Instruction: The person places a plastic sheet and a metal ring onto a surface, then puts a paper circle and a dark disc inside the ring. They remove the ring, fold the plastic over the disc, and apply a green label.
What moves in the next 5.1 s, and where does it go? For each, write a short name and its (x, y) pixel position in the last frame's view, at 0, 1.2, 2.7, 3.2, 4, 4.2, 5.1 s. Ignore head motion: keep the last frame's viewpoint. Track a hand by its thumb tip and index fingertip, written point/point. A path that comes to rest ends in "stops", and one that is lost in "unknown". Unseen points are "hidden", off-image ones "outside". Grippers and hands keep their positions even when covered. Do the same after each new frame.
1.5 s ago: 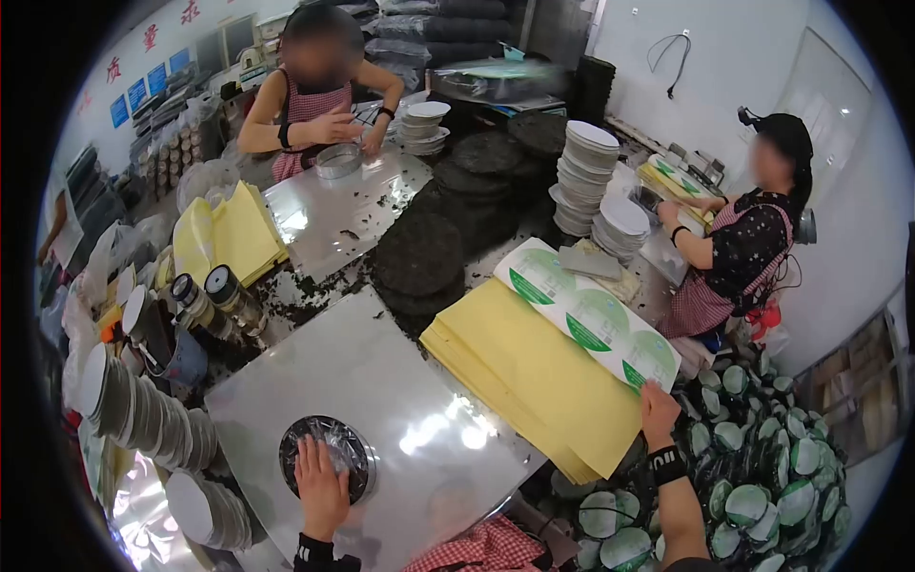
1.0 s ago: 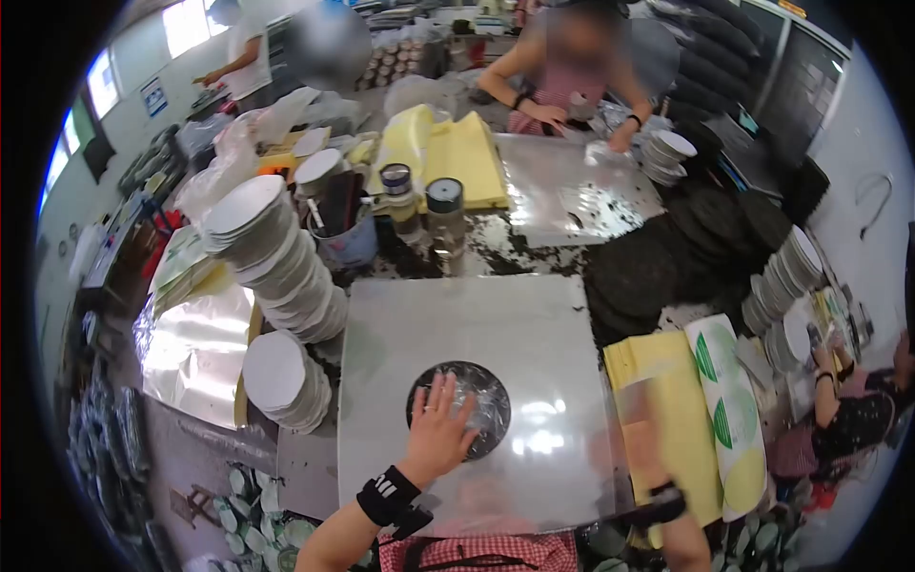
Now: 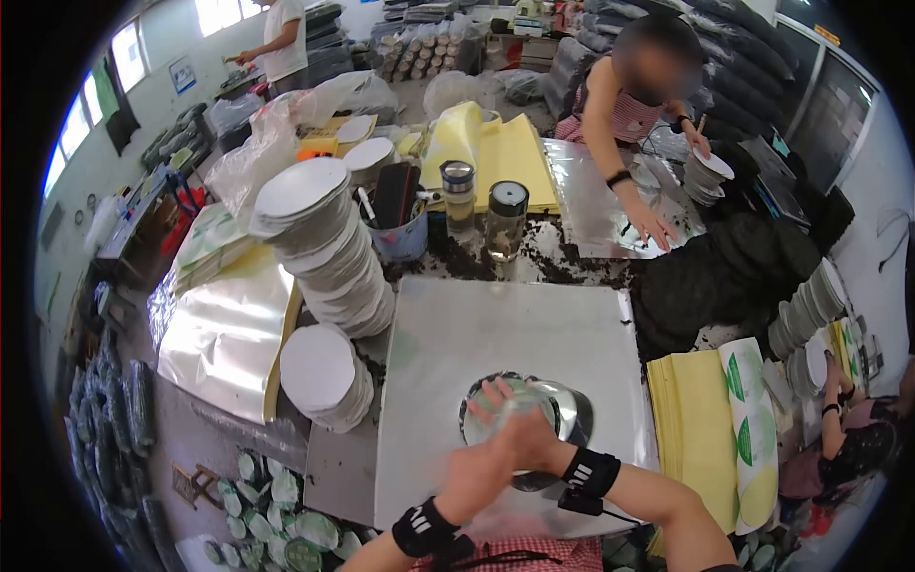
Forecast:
metal ring: (545, 433) (477, 533) (521, 405) hidden hidden hidden hidden
dark disc: (675, 297) (675, 297) (666, 286) (521, 399) (525, 407) (525, 407) (513, 412)
clear plastic sheet: hidden (514, 407) (519, 406) (519, 406) (516, 409) (527, 411) (504, 390)
white paper circle: (317, 366) (317, 366) (523, 401) hidden hidden hidden hidden
left hand: (508, 453)/(506, 414) (418, 514)/(419, 509) (514, 460)/(528, 443) (507, 433)/(504, 375) (459, 510)/(452, 490) (450, 518)/(453, 509) (487, 415)/(450, 371)
right hand: (485, 448)/(474, 402) (532, 557)/(524, 540) (687, 323)/(697, 306) (533, 438)/(532, 379) (623, 414)/(645, 395) (656, 427)/(658, 409) (514, 412)/(507, 385)

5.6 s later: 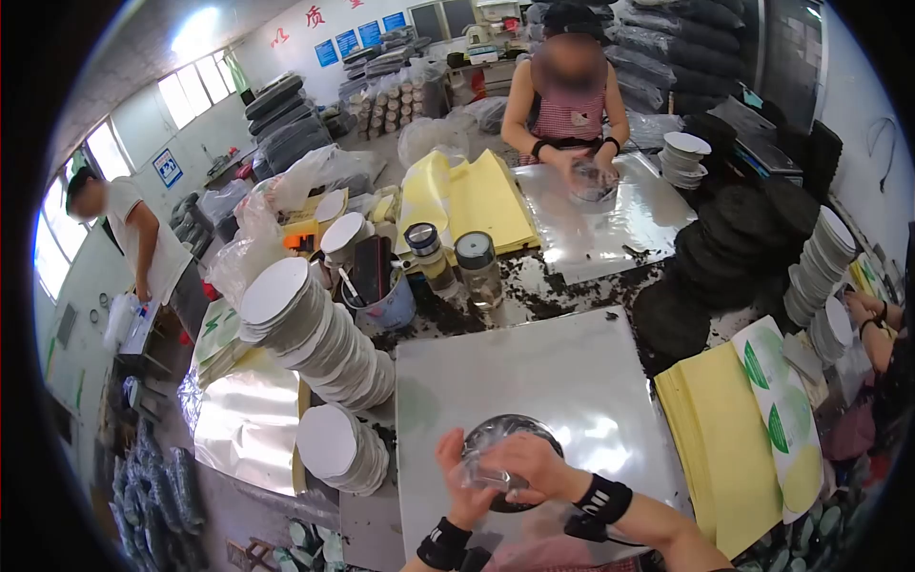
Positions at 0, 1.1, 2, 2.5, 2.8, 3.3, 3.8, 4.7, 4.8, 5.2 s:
metal ring: hidden hidden hidden hidden hidden (558, 487) (504, 513) (520, 447) stops
dark disc: (512, 460) (517, 461) (519, 463) (511, 464) (510, 465) (504, 468) outside hidden hidden hidden
clear plastic sheet: (497, 458) (518, 458) (522, 460) hidden hidden hidden hidden hidden hidden hidden
clear plastic sheet: hidden hidden hidden hidden hidden hidden (488, 463) (520, 448) stops
round green label: (788, 420) (788, 420) (850, 425) (509, 468) (507, 464) (498, 470) outside hidden hidden hidden
left hand: (500, 469)/(467, 442) (536, 487)/(524, 445) (543, 487)/(523, 444) (543, 491)/(527, 452) (531, 484)/(515, 442) (518, 499)/(514, 465) (443, 542)/(436, 530) (443, 553)/(445, 542) (405, 514)/(401, 492) (344, 478)/(342, 464)
right hand: (500, 481)/(492, 455) (540, 479)/(538, 470) (852, 440)/(855, 439) (539, 507)/(535, 459) (515, 458)/(516, 417) (501, 493)/(484, 453) (532, 518)/(521, 494) (545, 508)/(549, 480) (568, 545)/(562, 524) (655, 363)/(659, 320)

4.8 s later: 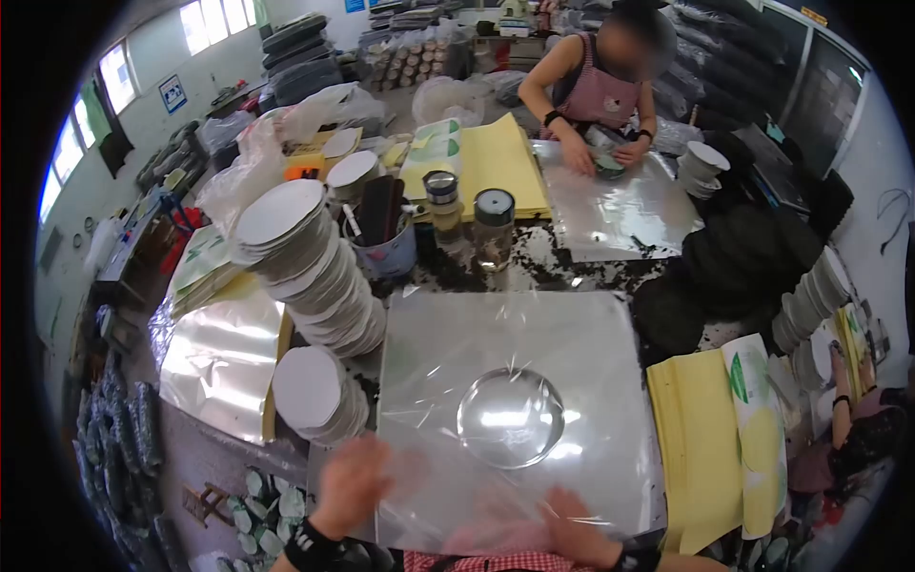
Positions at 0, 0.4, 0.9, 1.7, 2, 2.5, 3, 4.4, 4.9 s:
dark disc: (666, 313) (666, 313) (596, 335) (510, 415) (510, 417) (506, 417) stops
white paper circle: (307, 386) (309, 389) (511, 416) hidden hidden hidden hidden hidden hidden
left hand: (388, 477)/(387, 453) (323, 431)/(323, 414) (518, 470)/(523, 451) (497, 445)/(494, 402) (478, 531)/(479, 512) (502, 483)/(490, 440) (517, 448)/(500, 431) (512, 436)/(498, 405) (521, 446)/(511, 398)
right hand: (544, 526)/(540, 503) (651, 354)/(663, 313) (618, 397)/(605, 363) (521, 409)/(522, 389) (498, 452)/(475, 406) (608, 417)/(624, 397) (536, 427)/(577, 379) (514, 426)/(512, 422) (528, 438)/(530, 411)

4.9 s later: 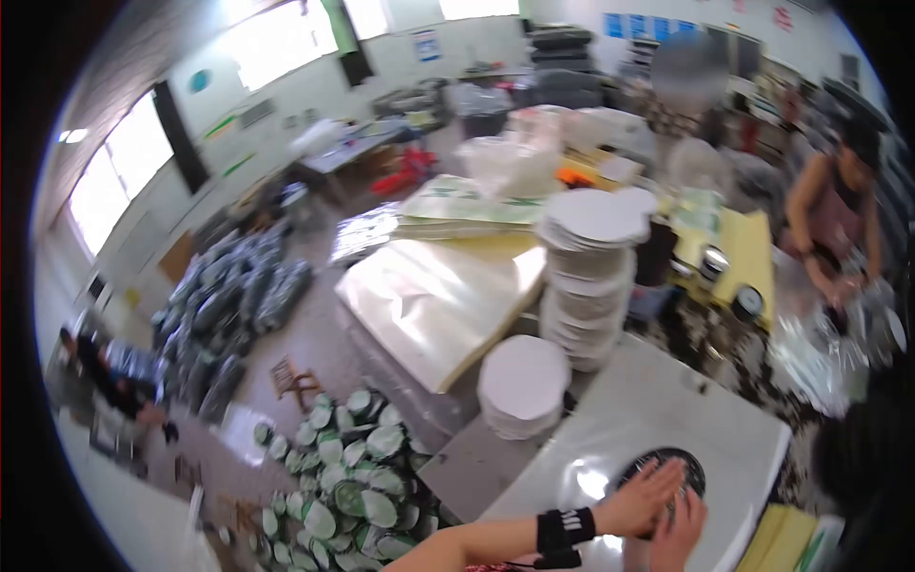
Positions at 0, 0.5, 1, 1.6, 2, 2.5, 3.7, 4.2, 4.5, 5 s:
left hand: (656, 517)/(680, 474) (667, 513)/(680, 477) (659, 512)/(674, 470) (666, 518)/(680, 472) (656, 525)/(676, 494) (616, 480)/(625, 444) unknown
right hand: (665, 514)/(682, 493) (665, 499)/(671, 497) (803, 568)/(812, 562) unknown

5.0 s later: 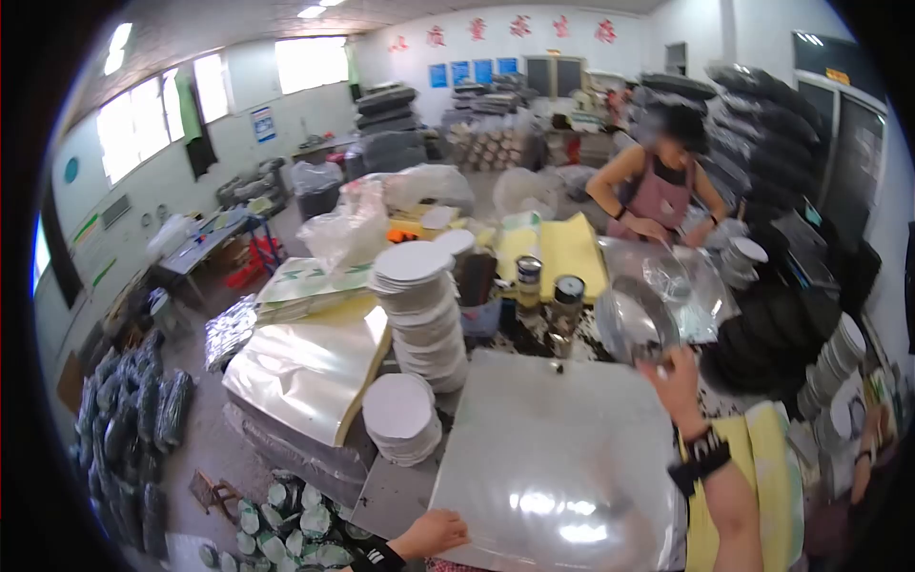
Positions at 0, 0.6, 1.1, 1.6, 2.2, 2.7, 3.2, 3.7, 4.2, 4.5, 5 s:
metal ring: (636, 323) (563, 462) (565, 450) (565, 450) (565, 450) (565, 450) (565, 450) (565, 450) (565, 450) (565, 450) hidden
dark disc: hidden hidden (745, 339) (749, 337) (724, 361) (706, 371) (696, 356) (707, 380) (718, 380) (672, 427) (576, 419)
white paper circle with green face: (397, 405) (397, 405) (397, 405) (396, 403) (397, 405) (397, 407) (396, 409) (393, 407) (248, 458) (555, 438) hidden
left hand: (467, 540)/(462, 535) (462, 545)/(476, 534) (469, 541)/(473, 523) (411, 442)/(406, 414) (419, 437)/(412, 409) (418, 437)/(413, 413) (418, 433)/(413, 414) (400, 433)/(402, 417) (235, 469)/(240, 471) (523, 474)/(533, 462) (538, 479)/(543, 461)
right hand: (637, 381)/(661, 376) (561, 505)/(568, 484) (624, 557)/(627, 541) (743, 374)/(750, 352) (732, 352)/(742, 342) (727, 362)/(735, 343) (722, 354)/(724, 350) (773, 357)/(776, 333) (741, 424)/(746, 412) (698, 458)/(699, 441) (571, 491)/(575, 457)

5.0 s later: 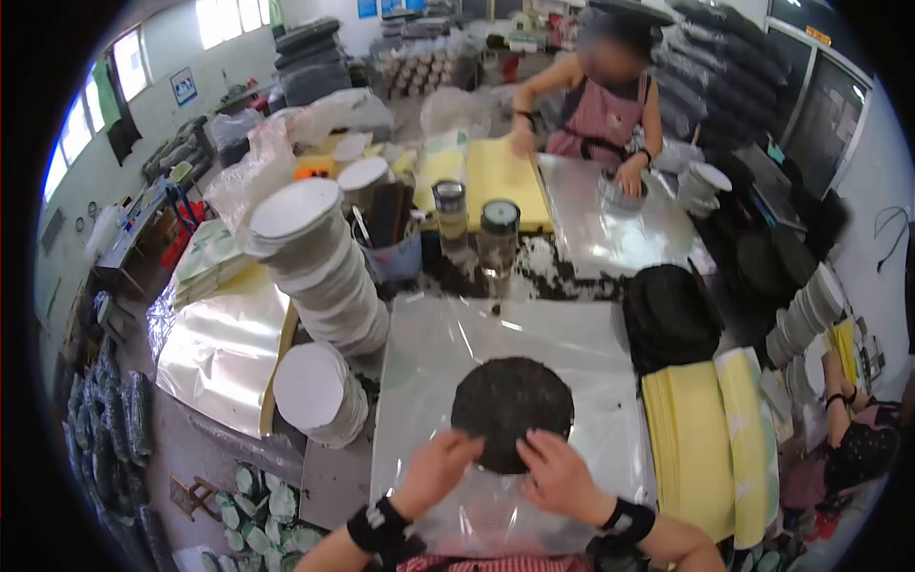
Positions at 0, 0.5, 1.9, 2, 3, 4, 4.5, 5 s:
dark disc: (513, 415) (513, 406) (503, 417) (507, 418) (497, 418) (548, 438) (551, 438) (544, 441)
clear plastic sheet: (508, 422) (508, 422) (512, 413) (506, 409) (509, 430) (509, 439) stops
round green label: hidden hidden hidden hidden hidden (763, 500) (764, 502) (835, 496)
left hand: (481, 462)/(484, 442) (500, 433)/(501, 389) (517, 455)/(501, 438) (511, 446)/(499, 425) (515, 451)/(513, 428) (524, 467)/(517, 421) (524, 468)/(516, 420) (535, 474)/(520, 421)
right hand: (522, 473)/(521, 435) (524, 408)/(524, 385) (612, 438)/(623, 415) (543, 437)/(571, 392) (525, 435)/(526, 433) (711, 494)/(719, 484) (749, 520)/(756, 513) (840, 505)/(846, 498)

